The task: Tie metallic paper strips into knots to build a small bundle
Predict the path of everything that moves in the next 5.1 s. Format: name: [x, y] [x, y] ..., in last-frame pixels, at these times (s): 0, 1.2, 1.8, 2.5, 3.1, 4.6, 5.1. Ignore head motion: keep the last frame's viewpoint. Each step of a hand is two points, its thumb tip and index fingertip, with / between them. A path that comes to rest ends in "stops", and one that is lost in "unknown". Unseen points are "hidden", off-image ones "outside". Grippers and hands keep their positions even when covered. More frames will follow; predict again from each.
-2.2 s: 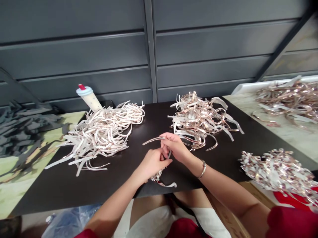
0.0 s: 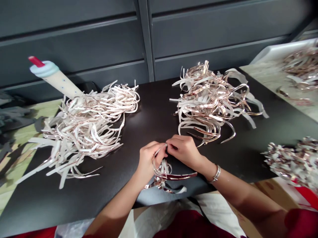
rose-gold and white strip: [160, 175] [164, 175] [146, 167] [170, 131] [171, 133] [159, 142] [153, 141]
left hand: [165, 147]/[168, 153] [168, 150]/[170, 157] [165, 144]/[165, 151] [162, 145]/[165, 154] [164, 151]/[170, 155] [160, 154]/[161, 143] [160, 149]/[158, 144]
right hand: [170, 143]/[169, 150] [171, 146]/[172, 152] [169, 144]/[171, 148] [176, 149]/[174, 151] [171, 144]/[172, 149] [177, 148]/[164, 141] [180, 148]/[175, 151]

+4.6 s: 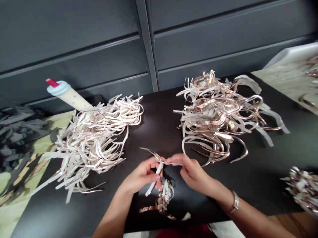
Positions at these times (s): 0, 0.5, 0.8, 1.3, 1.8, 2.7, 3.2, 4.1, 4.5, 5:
rose-gold and white strip: [161, 163] [154, 162] [161, 165] [164, 162] [162, 169] [151, 166] [142, 170] hidden hidden hidden
rose-gold and white strip: [184, 141] [184, 141] [184, 141] [184, 141] [184, 141] [184, 141] [184, 141] [184, 141] [175, 140] [147, 174]
left hand: [162, 177]/[163, 162] [161, 171]/[160, 164] [165, 170]/[165, 175] [166, 170]/[171, 176] [165, 171]/[171, 166] [163, 164]/[168, 166] [155, 173]/[163, 173] [144, 154]/[146, 147] [164, 163]/[167, 168] [163, 165]/[162, 170]
right hand: [180, 170]/[166, 163] [183, 172]/[177, 177] [182, 161]/[182, 165] [166, 167]/[165, 168] [172, 166]/[170, 149] [179, 169]/[166, 162] [185, 163]/[181, 148] [161, 211]/[154, 186] [184, 162]/[184, 165] [171, 169]/[168, 161]

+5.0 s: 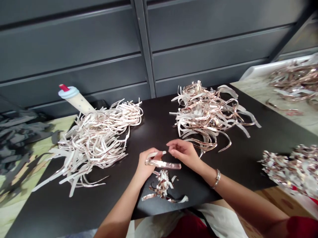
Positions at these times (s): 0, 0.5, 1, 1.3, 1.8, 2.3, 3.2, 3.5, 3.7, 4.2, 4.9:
rose-gold and white strip: [149, 162] [149, 156] [147, 166] [139, 163] [145, 143] [144, 140] [155, 135] [158, 142] [154, 136] [140, 152] [143, 153]
left hand: [163, 152]/[161, 158] [158, 148]/[157, 154] [164, 151]/[165, 154] [164, 152]/[166, 155] [166, 152]/[165, 157] [166, 151]/[166, 157] [169, 153]/[167, 161] [170, 154]/[167, 161] [170, 158]/[167, 156] [165, 157]/[160, 159] [170, 163]/[164, 162]
right hand: [169, 151]/[166, 147] [175, 151]/[171, 154] [170, 152]/[166, 154] [170, 152]/[166, 154] [170, 157]/[166, 159] [170, 157]/[166, 159] [170, 157]/[169, 163] [169, 159]/[170, 163] [169, 162]/[169, 165] [167, 158]/[165, 160] [168, 162]/[169, 164]

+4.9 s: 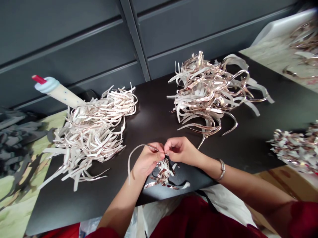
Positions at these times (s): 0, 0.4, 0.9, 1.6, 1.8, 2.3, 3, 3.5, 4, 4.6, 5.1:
rose-gold and white strip: [136, 147] [135, 147] [136, 150] [143, 142] [158, 124] [157, 128] [170, 131] [159, 128] [161, 128] [155, 135] [148, 139]
left hand: [168, 155]/[162, 154] [165, 156]/[160, 156] [169, 166]/[163, 162] [168, 160]/[167, 155] [168, 158]/[166, 159] [167, 149]/[165, 160] [165, 149]/[164, 149] [161, 150]/[164, 138] [163, 148]/[165, 138] [164, 151]/[159, 134] [161, 149]/[156, 136]
right hand: [166, 153]/[167, 156] [166, 155]/[164, 158] [166, 160]/[167, 163] [171, 152]/[171, 155] [169, 149]/[170, 151] [166, 151]/[162, 153] [166, 150]/[164, 153] [165, 161]/[162, 146] [166, 142]/[164, 144] [166, 147]/[157, 144] [166, 150]/[152, 147]

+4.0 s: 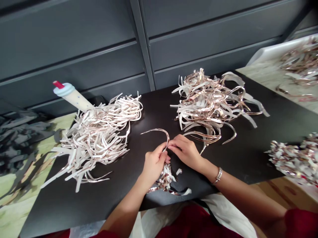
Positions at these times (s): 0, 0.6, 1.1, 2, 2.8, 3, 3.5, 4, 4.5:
rose-gold and white strip: [165, 133] [159, 139] [154, 142] [164, 149] [164, 148] [163, 150] [158, 148] [154, 147] [129, 133]
left hand: [166, 152]/[169, 143] [168, 154]/[163, 139] [165, 152]/[161, 141] [166, 152]/[165, 159] [166, 154]/[170, 150] [166, 154]/[170, 147] [163, 149]/[165, 143] [161, 145]/[163, 144] [130, 137]/[132, 134]
right hand: [170, 146]/[168, 148] [169, 150]/[162, 147] [169, 154]/[157, 150] [182, 136]/[179, 142] [169, 149]/[163, 147] [172, 146]/[168, 141] [167, 152]/[161, 145] [174, 150]/[165, 144] [179, 152]/[168, 144]

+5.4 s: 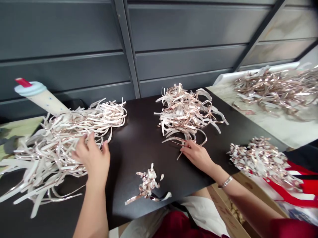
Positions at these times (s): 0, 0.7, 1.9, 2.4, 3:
rose-gold and white strip: [185, 142] [144, 148] [130, 141] [122, 147] [124, 165]
left hand: [107, 142]/[97, 133] [144, 152]/[146, 151] [149, 152]/[145, 162] [147, 150]/[146, 160] [145, 152]/[150, 157]
right hand: [184, 150]/[180, 151] [154, 145]/[153, 147] [159, 156]/[153, 157] unknown

